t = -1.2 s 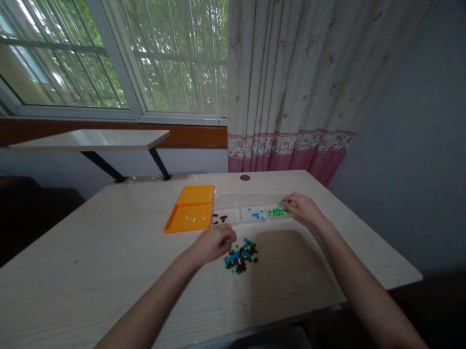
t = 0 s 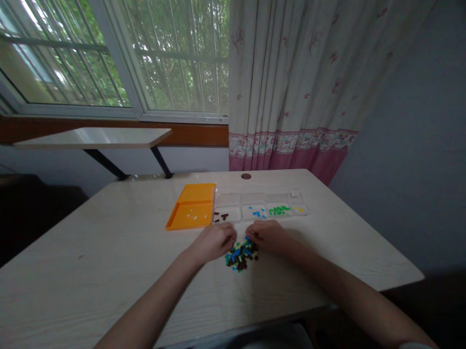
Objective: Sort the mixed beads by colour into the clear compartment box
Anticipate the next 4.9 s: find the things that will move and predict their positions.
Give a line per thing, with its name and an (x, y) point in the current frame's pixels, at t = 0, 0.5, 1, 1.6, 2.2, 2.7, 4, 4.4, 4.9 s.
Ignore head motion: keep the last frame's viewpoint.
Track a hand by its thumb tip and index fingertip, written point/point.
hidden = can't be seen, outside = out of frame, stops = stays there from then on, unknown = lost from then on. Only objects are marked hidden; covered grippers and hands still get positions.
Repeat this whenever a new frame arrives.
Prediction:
green bead: hidden hidden hidden (263, 215) (276, 203) (276, 204) hidden hidden hidden
blue bead: hidden hidden hidden hidden (232, 237) (236, 236) (255, 217) (255, 215) (270, 202)
left hand: (232, 240)/(234, 242) (239, 231)/(240, 233) (241, 231)/(242, 232) (232, 236)/(233, 238) (230, 238)/(234, 236) (233, 236)/(234, 237) (238, 241)/(252, 238) (242, 241)/(248, 240) (237, 237)/(240, 238)
right hand: (250, 235)/(249, 235) (247, 235)/(246, 235) (249, 232)/(246, 233) (266, 217)/(262, 218) (278, 205)/(275, 205) (279, 206)/(275, 206) (258, 219)/(255, 216) (260, 219)/(256, 216) (274, 206)/(270, 203)

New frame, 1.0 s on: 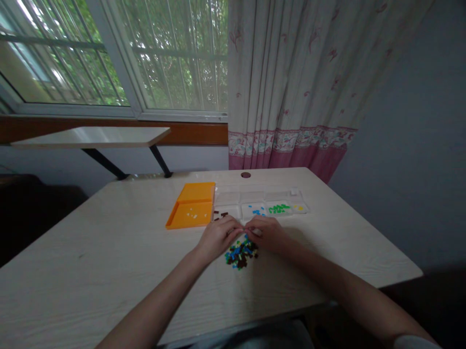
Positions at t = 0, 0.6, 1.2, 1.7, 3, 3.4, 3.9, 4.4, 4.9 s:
green bead: hidden (262, 213) (276, 201) (275, 202) hidden hidden hidden hidden hidden
blue bead: hidden hidden (232, 236) (236, 235) (254, 215) (254, 214) (270, 201) (262, 206) hidden
left hand: (241, 230)/(241, 231) (232, 234)/(233, 236) (230, 237)/(233, 235) (232, 234)/(234, 235) (238, 239)/(251, 236) (241, 240)/(248, 238) (236, 235)/(240, 236) (233, 234)/(236, 234) (236, 227)/(236, 231)
right hand: (248, 230)/(246, 231) (266, 215)/(262, 217) (278, 203)/(274, 203) (279, 205)/(274, 205) (258, 218)/(255, 215) (259, 217)/(255, 214) (274, 205)/(270, 201) (265, 208)/(264, 204) (244, 233)/(243, 231)

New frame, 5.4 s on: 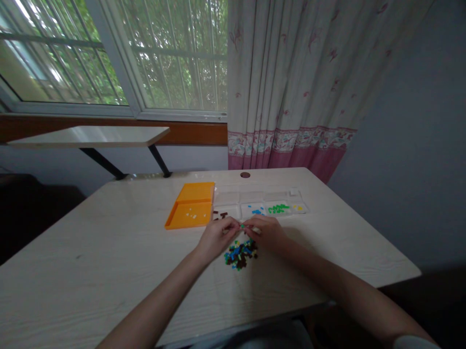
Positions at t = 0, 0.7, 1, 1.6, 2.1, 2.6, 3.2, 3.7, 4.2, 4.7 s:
blue-green bead: (242, 226) (258, 213) (259, 212) (254, 213) hidden hidden hidden hidden hidden hidden
dark brown bead: hidden hidden hidden (239, 224) (242, 225) (230, 217) (219, 209) hidden hidden hidden
left hand: (239, 228)/(239, 230) (236, 234)/(240, 236) (235, 234)/(238, 236) (240, 224)/(238, 227) (243, 227)/(242, 228) (226, 218)/(229, 217) (218, 211)/(219, 210) (224, 222)/(227, 220) (240, 233)/(241, 231) (239, 233)/(241, 231)
right hand: (246, 230)/(243, 227) (261, 216)/(258, 214) (264, 213)/(260, 211) (259, 216)/(255, 214) (246, 230)/(245, 228) (253, 235)/(252, 237) (254, 238)/(252, 240) (253, 239)/(250, 241) (246, 230)/(244, 231) (245, 232)/(244, 231)

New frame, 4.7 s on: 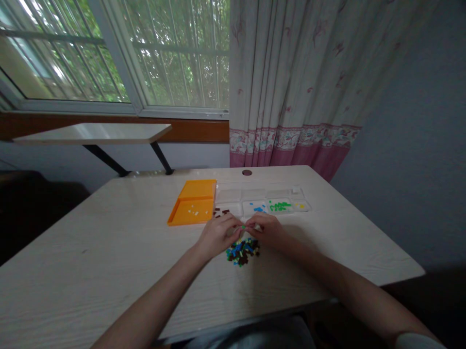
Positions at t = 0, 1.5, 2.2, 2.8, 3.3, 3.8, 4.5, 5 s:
green bead: (243, 228) (279, 200) hidden hidden hidden hidden hidden hidden
green bead: hidden hidden (243, 226) (255, 214) (256, 215) (278, 201) hidden hidden
left hand: (241, 230)/(243, 228) (229, 236)/(231, 239) (239, 230)/(240, 229) (235, 237)/(239, 242) (236, 236)/(237, 239) (236, 234)/(236, 238) (242, 230)/(242, 232) (237, 238)/(236, 240)
right hand: (247, 230)/(246, 228) (282, 200)/(280, 201) (245, 233)/(242, 228) (258, 218)/(255, 216) (258, 219)/(256, 216) (280, 202)/(277, 201) (247, 235)/(246, 234) (255, 224)/(252, 226)

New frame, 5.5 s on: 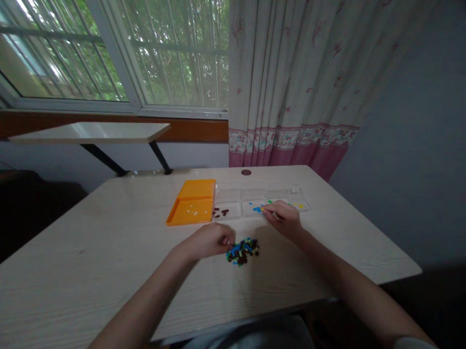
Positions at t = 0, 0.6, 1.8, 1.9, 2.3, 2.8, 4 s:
yellow bead: (262, 208) (300, 201) hidden hidden hidden hidden hidden
dark brown bead: hidden hidden hidden hidden (243, 228) (241, 224) (223, 210)
left hand: (226, 248)/(229, 250) (226, 236)/(231, 236) (237, 236)/(239, 236) (239, 236)/(239, 238) (241, 232)/(241, 230) (238, 225)/(239, 225) (220, 212)/(220, 212)
right hand: (266, 212)/(261, 212) (303, 202)/(301, 204) (244, 239)/(241, 236) (246, 237)/(242, 235) (248, 232)/(244, 232) (250, 228)/(245, 227) (257, 249)/(254, 246)

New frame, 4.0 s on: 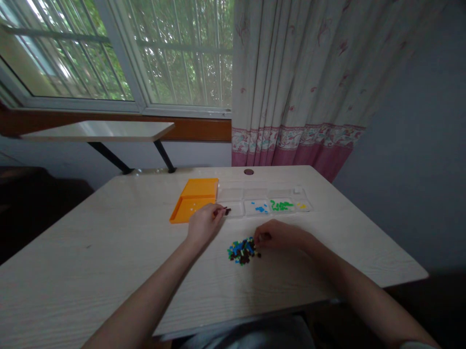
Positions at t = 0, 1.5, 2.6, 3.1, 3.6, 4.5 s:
dark brown bead: hidden hidden (256, 234) (247, 227) (246, 231) (232, 209)
left hand: (223, 210)/(223, 211) (232, 217)/(232, 215) (197, 202)/(197, 201) (243, 231)/(246, 225) (243, 233)/(247, 230) (228, 212)/(230, 210)
right hand: (260, 248)/(256, 245) (264, 242)/(261, 239) (259, 236)/(258, 236) (248, 230)/(249, 231) (248, 233)/(249, 233) (254, 236)/(252, 237)

